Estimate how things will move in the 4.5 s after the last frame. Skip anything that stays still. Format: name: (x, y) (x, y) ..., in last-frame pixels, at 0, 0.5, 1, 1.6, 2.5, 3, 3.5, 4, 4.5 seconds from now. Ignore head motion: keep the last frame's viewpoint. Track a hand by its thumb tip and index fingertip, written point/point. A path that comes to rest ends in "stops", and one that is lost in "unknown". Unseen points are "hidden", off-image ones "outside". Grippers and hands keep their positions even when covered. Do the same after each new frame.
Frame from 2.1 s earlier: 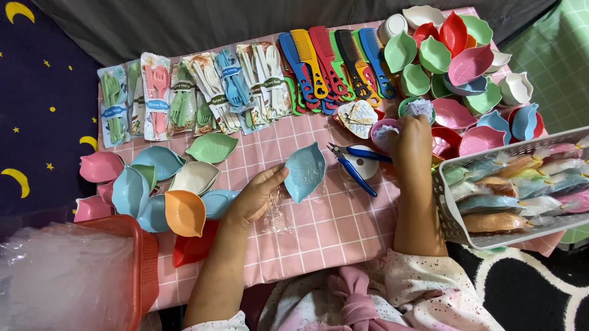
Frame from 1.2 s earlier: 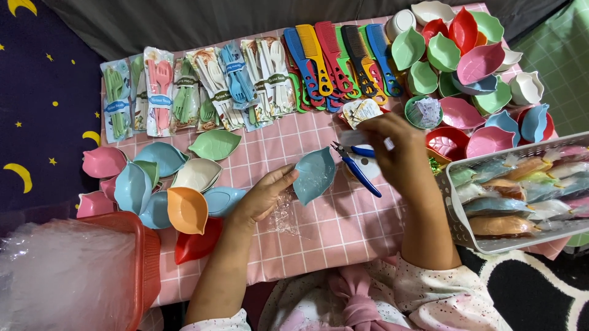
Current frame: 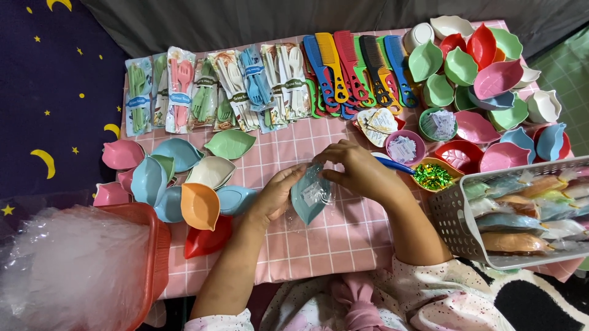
blue leaf dish in clear plastic bag: (310, 194) (309, 197) (312, 184) (309, 196) (319, 213) (316, 210) (322, 215) (326, 212) (323, 203)
small white paper label: (313, 194) (310, 197) (313, 183) (309, 197) (316, 211) (312, 209) (317, 215) (323, 212) (321, 202)
left hand: (304, 166)/(314, 165) (301, 158)/(315, 153) (291, 157)/(303, 148) (299, 164)/(313, 163) (318, 181)/(324, 178) (317, 180)/(318, 174) (316, 179)/(320, 181) (321, 178)/(327, 176) (313, 173)/(315, 170)
right hand: (322, 173)/(317, 164) (322, 166)/(317, 153) (326, 158)/(326, 155) (324, 164)/(322, 145) (328, 180)/(325, 186) (329, 178)/(320, 168) (323, 186)/(320, 183) (325, 178)/(320, 178) (325, 171)/(321, 160)

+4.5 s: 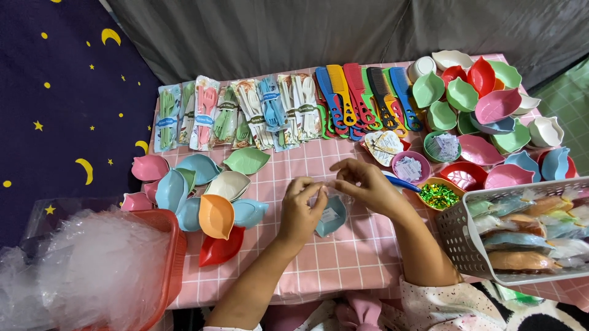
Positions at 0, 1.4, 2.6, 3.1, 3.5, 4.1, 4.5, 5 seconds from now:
blue leaf dish in clear plastic bag: (330, 216) (326, 213) (315, 212) (324, 214) (325, 218) (325, 219) (324, 217) (307, 205)
left hand: (322, 188)/(324, 185) (318, 190)/(316, 183) (315, 182)/(314, 181) (322, 193)/(316, 185) (314, 193)/(311, 187) (308, 190)/(307, 182) (309, 187)/(307, 181) (314, 181)/(310, 174)
right hand: (332, 185)/(329, 176) (326, 185)/(319, 171) (320, 189)/(317, 188) (323, 185)/(319, 182) (321, 189)/(315, 180) (316, 191)/(316, 190) (317, 191)/(310, 191) (312, 192)/(310, 188)

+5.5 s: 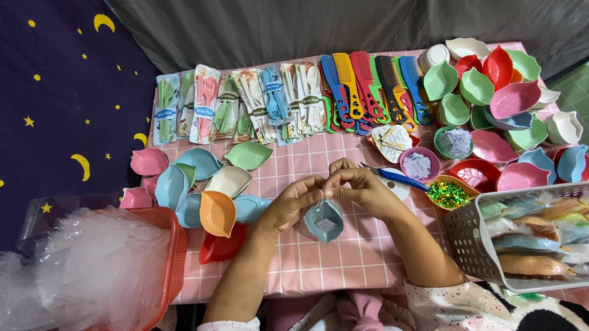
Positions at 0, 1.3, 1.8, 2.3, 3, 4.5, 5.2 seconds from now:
blue leaf dish in clear plastic bag: (324, 220) (317, 223) (329, 226) (323, 213) (332, 208) (320, 206) (320, 207)
small white paper label: (325, 225) (314, 232) (328, 233) (325, 218) (336, 214) (323, 213) (322, 216)
blue-handled cutting pliers: (388, 176) (388, 176) (388, 176) (388, 176) (363, 158) (360, 146) (360, 146)
flat white spool: (392, 185) (392, 185) (392, 185) (392, 185) (370, 161) (364, 150) (364, 150)
orange leaf dish of shiny twist ties: (450, 192) (450, 192) (450, 192) (449, 191) (445, 192) (384, 193) (367, 176)
left hand: (328, 191)/(334, 183) (324, 190)/(333, 188) (328, 202)/(332, 195) (321, 194)/(321, 189) (315, 190)/(318, 185) (307, 179)/(312, 179) (309, 178)/(312, 180)
right hand: (326, 195)/(325, 194) (332, 191)/(329, 195) (329, 196)/(330, 197) (421, 207)/(421, 206) (367, 180)/(366, 182) (357, 225)/(368, 223) (371, 177)/(373, 174)

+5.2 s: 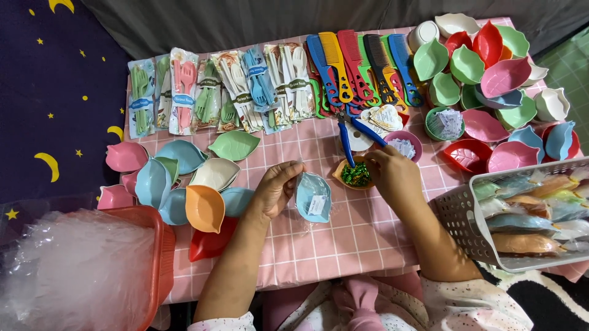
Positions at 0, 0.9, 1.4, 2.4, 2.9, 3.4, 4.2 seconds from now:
blue leaf dish in clear plastic bag: (314, 197) (328, 201) (335, 205) (333, 203) (331, 199) (330, 203) (324, 210)
small white paper label: (317, 205) (331, 208) (340, 210) (335, 211) (332, 211) (329, 211) (321, 218)
shiny green twist tie: hidden (373, 159) (329, 180) (327, 178) (325, 175) (324, 176) (325, 182)
left hand: (301, 167)/(304, 169) (314, 174)/(315, 174) (320, 176)/(322, 178) (323, 179)/(327, 172) (323, 175)/(325, 168) (322, 178)/(318, 166) (320, 182)/(315, 170)
right hand: (365, 163)/(366, 159) (376, 164)/(374, 159) (329, 186)/(330, 183) (333, 178)/(330, 177) (328, 177)/(326, 174) (326, 179)/(326, 175) (327, 188)/(324, 181)

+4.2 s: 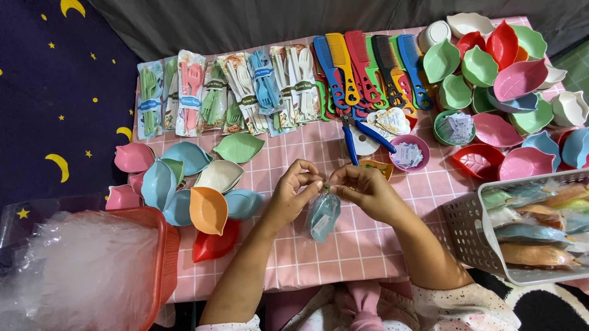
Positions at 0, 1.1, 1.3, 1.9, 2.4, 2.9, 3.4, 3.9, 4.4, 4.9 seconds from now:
blue leaf dish in clear plastic bag: (324, 215) (328, 204) (327, 201) (327, 202) (330, 201) (329, 203) (327, 204) (329, 206) (327, 212) (335, 215)
small white paper label: (321, 223) hidden hidden hidden (330, 205) hidden hidden hidden (328, 218) (336, 219)
left hand: (321, 186)/(317, 174) (327, 184)/(325, 180) (326, 182)/(326, 178) (330, 184)/(330, 178) (329, 181)/(329, 172) (325, 184)/(327, 177) (325, 185)/(329, 182) (326, 187)/(326, 184) (325, 182)/(326, 174) (319, 176)/(322, 176)
right hand: (328, 193)/(325, 186) (334, 183)/(329, 176) (333, 182)/(331, 179) (337, 178)/(330, 167) (333, 178)/(332, 175) (331, 182)/(328, 179) (329, 185)/(328, 181) (330, 186)/(329, 185) (329, 184)/(326, 184) (326, 186)/(321, 181)

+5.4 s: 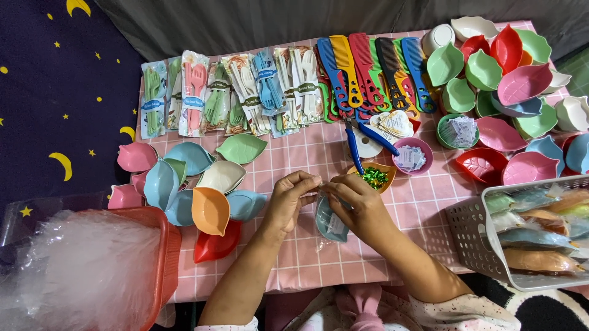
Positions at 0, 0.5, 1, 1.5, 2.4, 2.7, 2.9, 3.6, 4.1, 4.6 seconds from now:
blue leaf dish in clear plastic bag: (331, 219) (337, 219) (332, 216) (332, 211) (330, 214) (330, 214) (328, 214) (329, 215) (333, 211) (334, 205)
small white paper label: (336, 224) hidden hidden hidden hidden hidden hidden (329, 219) (329, 215) (332, 210)
left hand: (320, 179)/(318, 181) (325, 179)/(326, 180) (323, 176)/(326, 176) (324, 179)/(326, 172) (322, 180)/(327, 180) (319, 182)/(324, 180) (318, 183)/(322, 180) (323, 184)/(316, 159) (337, 189)/(340, 182) (335, 187)/(333, 179)
right hand: (327, 193)/(323, 189) (323, 188)/(331, 187) (326, 189)/(331, 190) (329, 187)/(330, 182) (322, 193)/(336, 188) (325, 191)/(328, 191) (324, 191)/(328, 190) (325, 187)/(327, 188) (329, 178)/(332, 177) (339, 175)/(338, 179)

